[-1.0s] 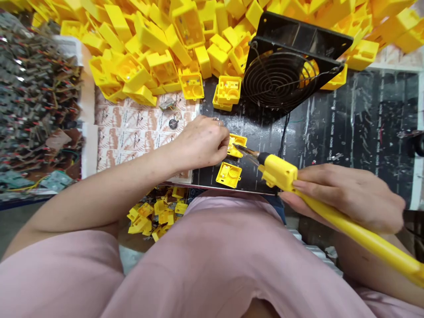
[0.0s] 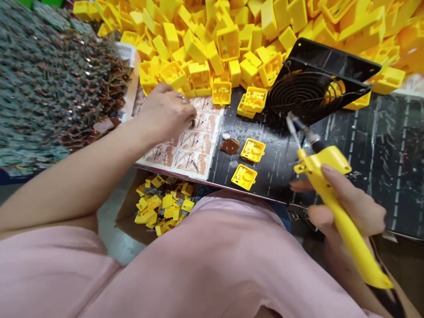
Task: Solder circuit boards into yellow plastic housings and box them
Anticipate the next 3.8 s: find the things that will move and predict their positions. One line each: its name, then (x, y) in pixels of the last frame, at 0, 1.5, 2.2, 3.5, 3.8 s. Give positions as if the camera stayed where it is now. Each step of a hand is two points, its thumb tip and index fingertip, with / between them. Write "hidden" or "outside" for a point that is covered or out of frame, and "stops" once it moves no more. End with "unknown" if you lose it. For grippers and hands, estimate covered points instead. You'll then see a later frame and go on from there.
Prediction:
yellow soldering gun: (326, 170) (365, 194) (275, 203) (292, 203) (296, 196)
left hand: (192, 112)/(190, 119) (230, 159)/(230, 162) (231, 162)/(227, 164) (234, 162)/(233, 162) (236, 155)/(235, 158)
right hand: (305, 198)/(322, 166) (409, 238)/(392, 185) (277, 218)/(285, 223) (297, 220)/(300, 208) (296, 215)/(302, 210)

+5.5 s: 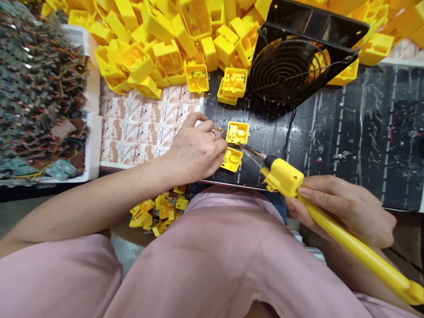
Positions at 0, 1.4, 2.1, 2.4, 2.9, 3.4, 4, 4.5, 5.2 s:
yellow soldering gun: hidden hidden hidden hidden (268, 139) (262, 128) (257, 136) (257, 135) (289, 128)
yellow plastic housing: (235, 82) (235, 82) (239, 80) (241, 133) (210, 129) (213, 163) (229, 165) stops
yellow plastic housing: (227, 95) (227, 95) (234, 92) (244, 144) (237, 162) (242, 149) (233, 146) stops
yellow plastic housing: (197, 78) (197, 78) (197, 78) (197, 78) (197, 78) (197, 78) (211, 87) (231, 114) (233, 124)
left hand: (223, 148)/(214, 155) (243, 160)/(249, 142) (232, 102)/(245, 72) (243, 149)/(249, 124) (205, 146)/(210, 115) (210, 175)/(215, 155) (218, 81)/(214, 71) (226, 105)/(215, 110) (180, 85)/(181, 49)

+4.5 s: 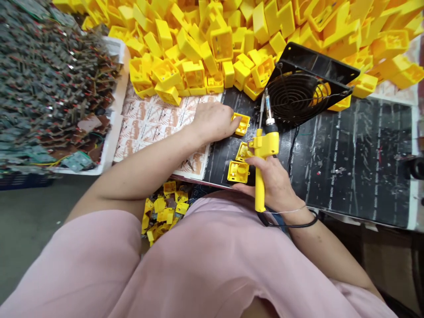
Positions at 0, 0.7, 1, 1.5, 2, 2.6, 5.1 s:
yellow soldering gun: (265, 145) (295, 141) (295, 140) (293, 147) (292, 155) (266, 159) (318, 185)
yellow plastic housing: hidden (199, 83) (235, 106) (243, 112) stops
left hand: (237, 117)/(225, 120) (198, 96)/(204, 68) (222, 110)/(243, 115) (157, 132)/(149, 107) (85, 110)/(92, 104) (194, 111)/(196, 98) (222, 157)/(223, 159)
right hand: (234, 182)/(243, 162) (254, 172)/(264, 157) (258, 169)/(264, 156) unknown

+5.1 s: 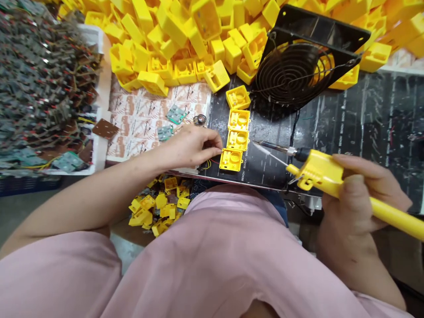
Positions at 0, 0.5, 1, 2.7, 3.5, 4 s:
yellow soldering gun: (321, 173) (282, 182) (265, 183) (287, 185) (272, 189) (303, 159)
left hand: (218, 150)/(219, 152) (219, 151)/(220, 153) (218, 151)/(217, 152) (219, 157)/(218, 163) (218, 163)/(215, 167) (221, 163)/(217, 167)
right hand: (352, 173)/(342, 155) (284, 197)/(299, 177) (267, 197)/(277, 202) (291, 205)/(295, 186) (282, 209)/(290, 208) (286, 192)/(300, 156)

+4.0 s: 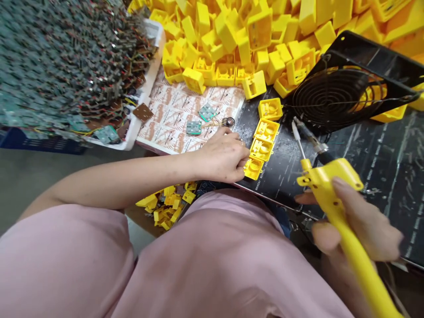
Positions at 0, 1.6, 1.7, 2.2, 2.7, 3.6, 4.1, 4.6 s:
yellow soldering gun: (333, 184) (323, 193) (305, 196) (286, 189) (289, 185) (293, 179) (336, 180) (311, 122)
green wired circuit board: (193, 128) hidden hidden (220, 164) (221, 168) (221, 164) stops
left hand: (239, 167)/(234, 170) (243, 150)/(239, 153) (243, 152)/(238, 155) (241, 151)/(238, 154) (244, 150)/(238, 153) (247, 144)/(243, 147) (245, 144)/(244, 148) (220, 115)/(227, 118)
right hand: (305, 212)/(332, 180) (307, 204)/(341, 182) (298, 210)/(319, 202) (290, 205)/(299, 212) unknown

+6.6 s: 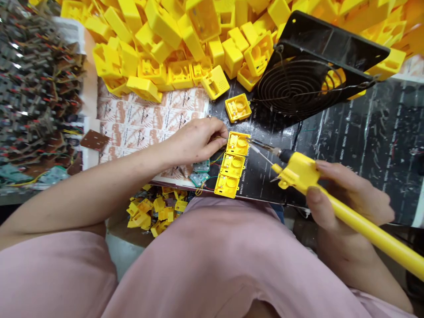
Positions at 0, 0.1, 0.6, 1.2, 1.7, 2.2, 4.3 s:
yellow soldering gun: (300, 173) (292, 174) (283, 176) (286, 174) (297, 172) (303, 167) hidden
yellow plastic housing: (227, 185) (227, 185) (227, 185) (227, 185) (227, 185) (227, 185) (219, 190)
yellow plastic housing: (238, 144) (238, 144) (238, 144) (238, 144) (238, 144) (238, 144) (229, 144)
left hand: (223, 139)/(222, 142) (224, 141)/(222, 143) (227, 143)/(225, 144) (231, 142)/(227, 143) (232, 142)/(228, 143) (234, 140)/(228, 147) (204, 170)/(214, 164)
right hand: (305, 185)/(327, 158) (292, 186)/(318, 164) (282, 192)/(294, 196) (290, 190)/(297, 194) (316, 194)/(312, 198) (309, 184)/(308, 163) unknown

